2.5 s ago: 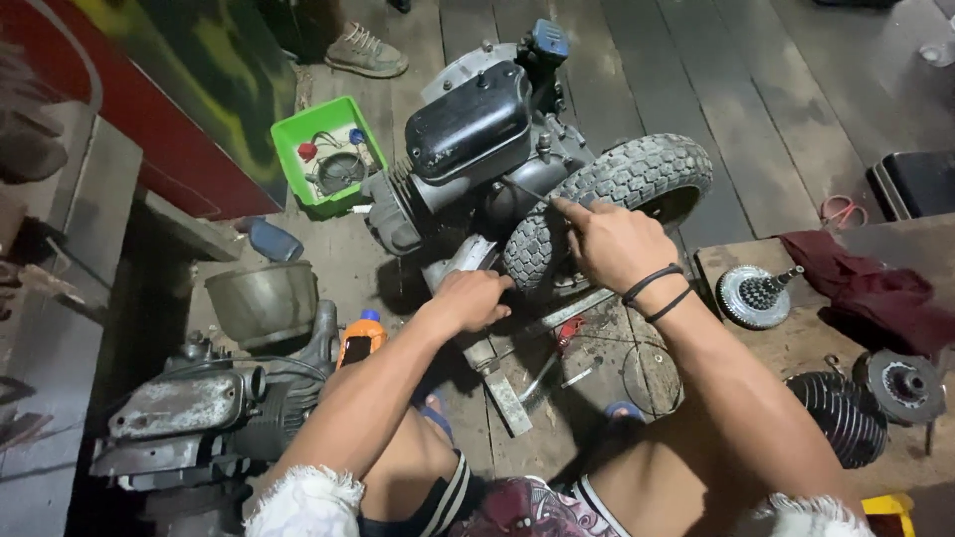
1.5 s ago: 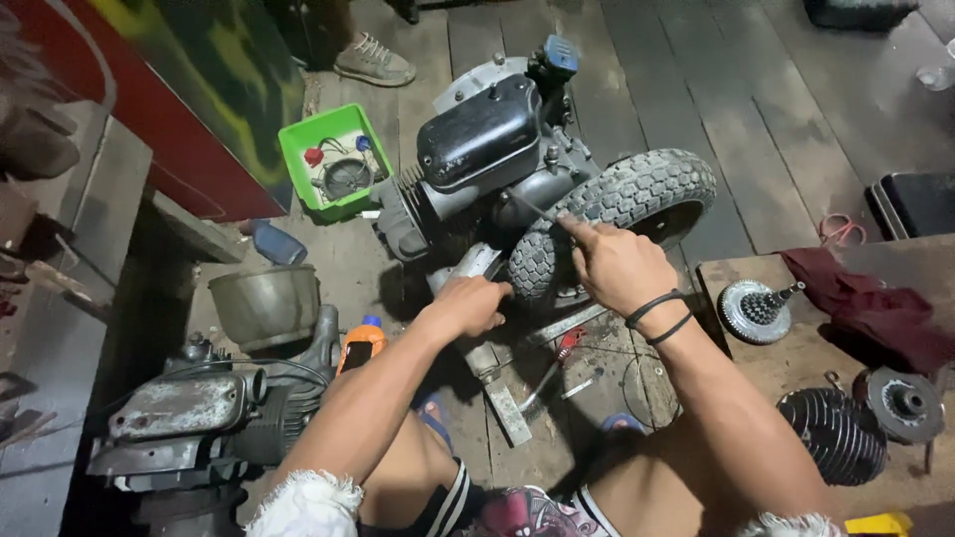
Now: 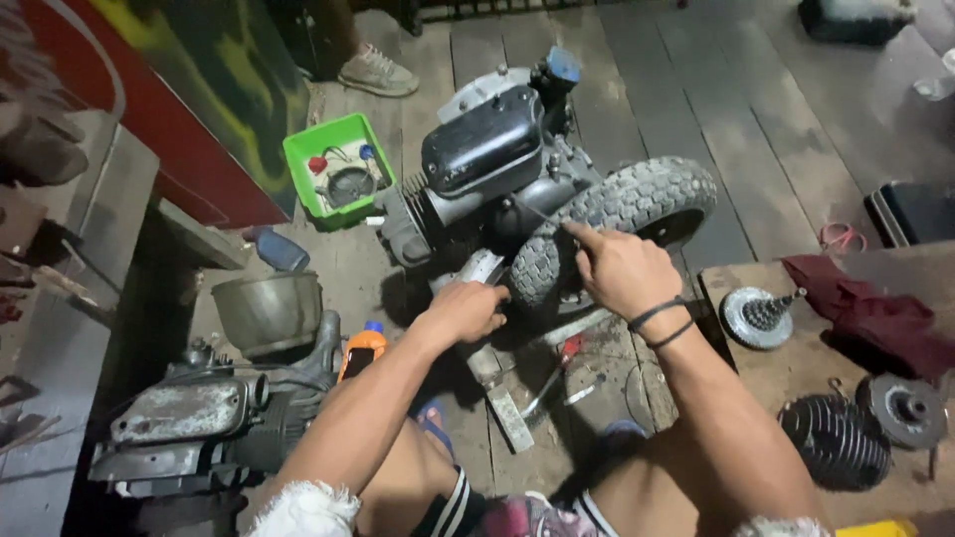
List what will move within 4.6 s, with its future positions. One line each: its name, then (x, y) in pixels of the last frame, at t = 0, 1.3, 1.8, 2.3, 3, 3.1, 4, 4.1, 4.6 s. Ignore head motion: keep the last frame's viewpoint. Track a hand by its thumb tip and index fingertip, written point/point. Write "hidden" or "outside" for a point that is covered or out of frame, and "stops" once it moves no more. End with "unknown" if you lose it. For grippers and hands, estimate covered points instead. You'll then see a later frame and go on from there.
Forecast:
long thin metal file: (551, 221) (553, 230) (566, 253) (560, 317) (534, 363) (535, 364) (539, 364) (540, 362) (560, 366)
left hand: (499, 320)/(502, 299) (499, 323)/(502, 298) (499, 323)/(498, 311) (465, 320)/(459, 316) (482, 317)/(483, 298) (479, 316)/(479, 296) (473, 323)/(473, 301) (472, 323)/(470, 302) (490, 316)/(474, 314)
right hand: (586, 254)/(570, 232) (595, 257)/(580, 243) (623, 274)/(591, 258) (612, 321)/(594, 327) (549, 380)/(551, 389) (552, 385)/(555, 393) (549, 388)/(558, 384) (551, 383)/(564, 385) (602, 388)/(589, 376)

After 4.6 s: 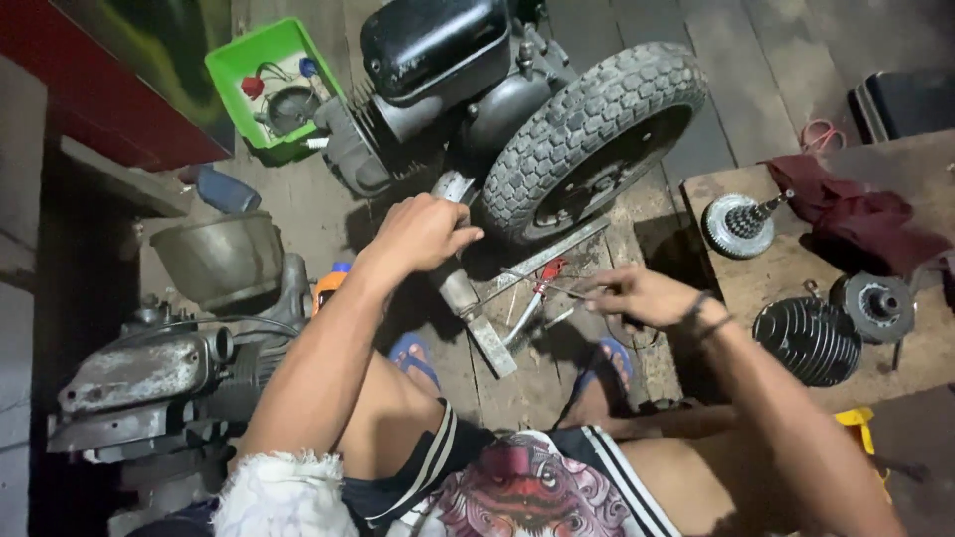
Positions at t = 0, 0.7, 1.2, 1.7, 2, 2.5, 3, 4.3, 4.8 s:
long thin metal file: (549, 286) (569, 255) (614, 222) (589, 201) (527, 187) (503, 136) (497, 138) (491, 144) (496, 148)
left hand: (473, 237)/(455, 237) (533, 248)/(532, 237) (496, 239)/(483, 232) (481, 216)/(467, 208) (443, 170)/(418, 185) (368, 174)/(338, 122) (370, 169)/(339, 125) (369, 168)/(340, 133) (367, 169)/(336, 135)
right hand: (594, 305)/(580, 294) (622, 272)/(603, 277) (663, 254)/(641, 249) (620, 245)/(610, 220) (575, 226)/(570, 205) (530, 184)/(526, 152) (523, 188)/(517, 156) (525, 183)/(513, 160) (527, 177)/(512, 153)

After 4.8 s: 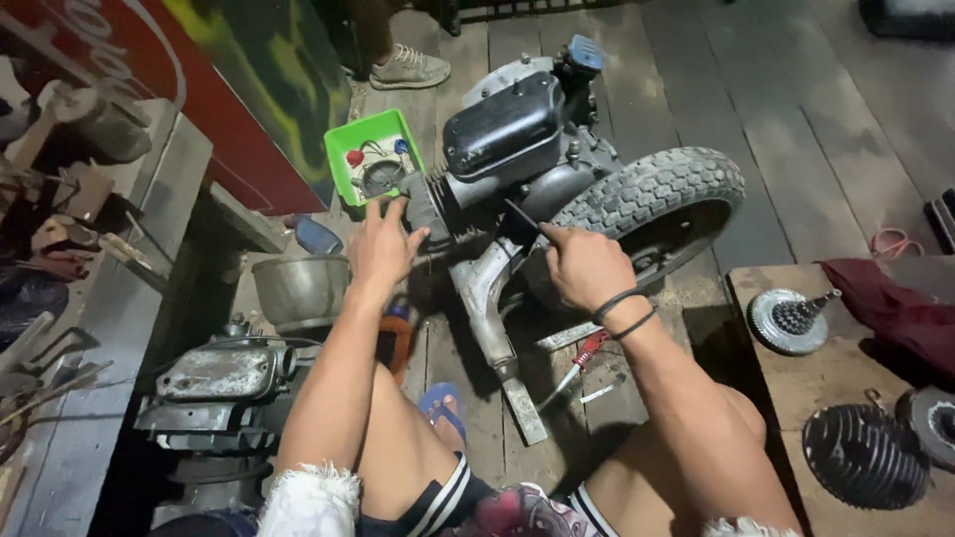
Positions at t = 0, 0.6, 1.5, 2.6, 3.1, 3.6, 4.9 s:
left hand: (424, 231)/(404, 202) (454, 254)/(432, 214) (464, 245)/(445, 217) (468, 245)/(446, 219) (465, 245)/(444, 216) (465, 246)/(443, 216) (460, 250)/(444, 221)

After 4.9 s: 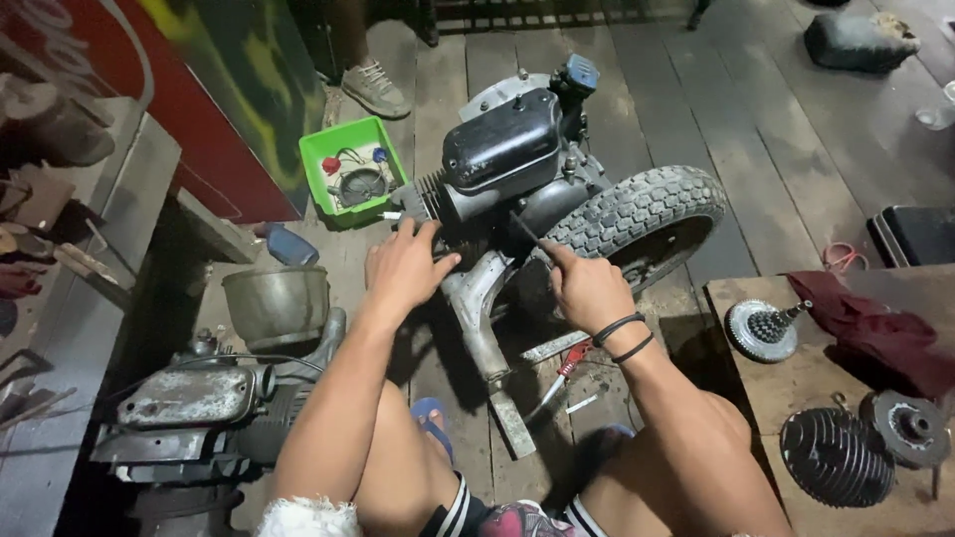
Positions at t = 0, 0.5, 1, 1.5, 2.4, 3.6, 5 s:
long thin metal file: (533, 237) (533, 232) (533, 253) (570, 324) (554, 363) (574, 378) (548, 294)
left hand: (452, 259)/(434, 229) (448, 259)/(429, 228) (439, 261)/(426, 233) (462, 282)/(451, 286) (473, 304)/(469, 274) (480, 304)/(478, 284) (487, 286)/(489, 282)
right hand: (559, 272)/(545, 249) (554, 268)/(540, 245) (574, 291)/(555, 270) (632, 362)/(604, 343) (579, 392)/(582, 400) (609, 401)/(592, 388) (612, 308)/(593, 305)

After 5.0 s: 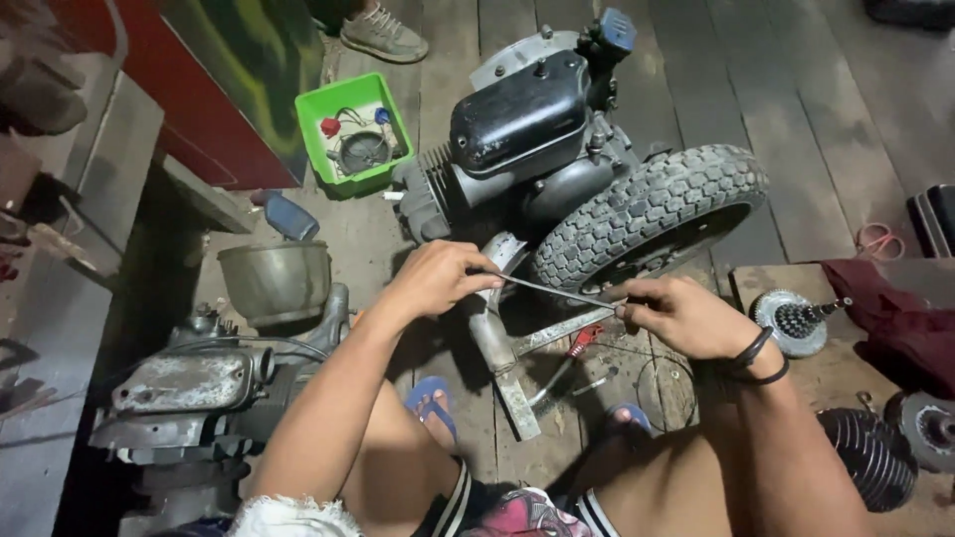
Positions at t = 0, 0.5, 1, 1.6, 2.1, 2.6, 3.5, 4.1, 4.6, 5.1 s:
long thin metal file: (560, 292) (598, 256) (635, 212) (622, 211) (592, 227) (616, 244) (640, 217) (646, 219) (592, 368) (565, 344)
left hand: (493, 281)/(494, 275) (494, 282)/(483, 281) (501, 271)/(509, 229) (494, 276)/(500, 248) (503, 275)/(508, 248) (487, 267)/(495, 247) (511, 272)/(490, 271) (516, 269)/(505, 265) (494, 281)/(506, 256) (529, 292)/(538, 265)
right hand: (630, 313)/(608, 307) (654, 295)/(638, 276) (661, 278)/(666, 237) (661, 277)/(645, 244) (642, 285)/(621, 253) (668, 296)/(652, 268) (678, 278)/(664, 254) (696, 283)/(676, 264) (633, 372)/(634, 376) (584, 367)/(579, 370)

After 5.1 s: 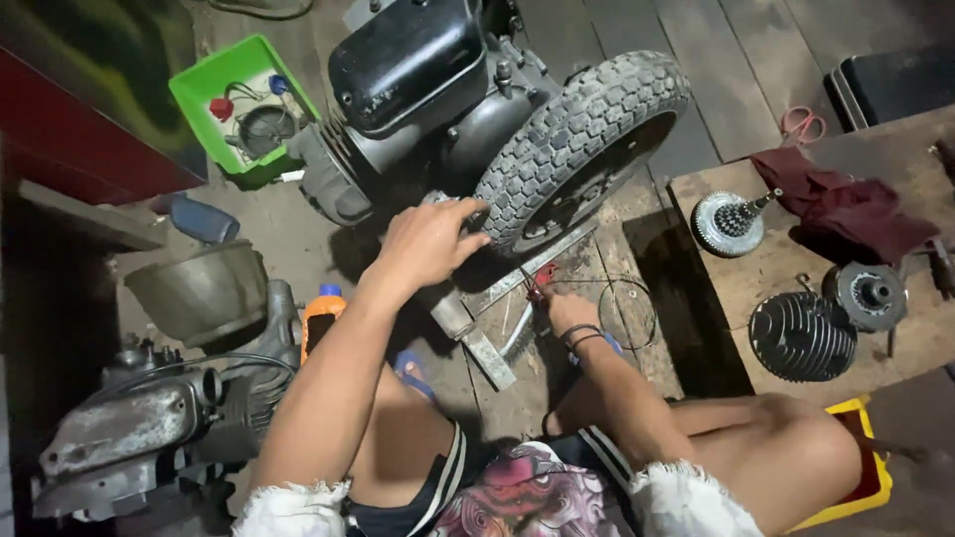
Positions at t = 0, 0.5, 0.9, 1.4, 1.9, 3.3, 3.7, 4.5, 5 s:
long thin metal file: (533, 283) (541, 288) (537, 284) (530, 296) (525, 293) (514, 250) (464, 182) stops
left hand: (477, 241)/(482, 209) (457, 242)/(460, 208) (436, 271)/(438, 237) (435, 275)/(433, 239) (428, 269)/(426, 236) (421, 246)/(421, 219) (382, 231)/(367, 223) (388, 248)/(377, 220) (389, 250)/(379, 222)
right hand: (554, 302)/(551, 306) (567, 310)/(570, 317) (567, 309)/(570, 317) (549, 311)/(550, 304) (542, 314)/(540, 311) (561, 271)/(556, 253) (509, 239)/(489, 205) (498, 220)/(479, 191) (495, 218)/(476, 192)

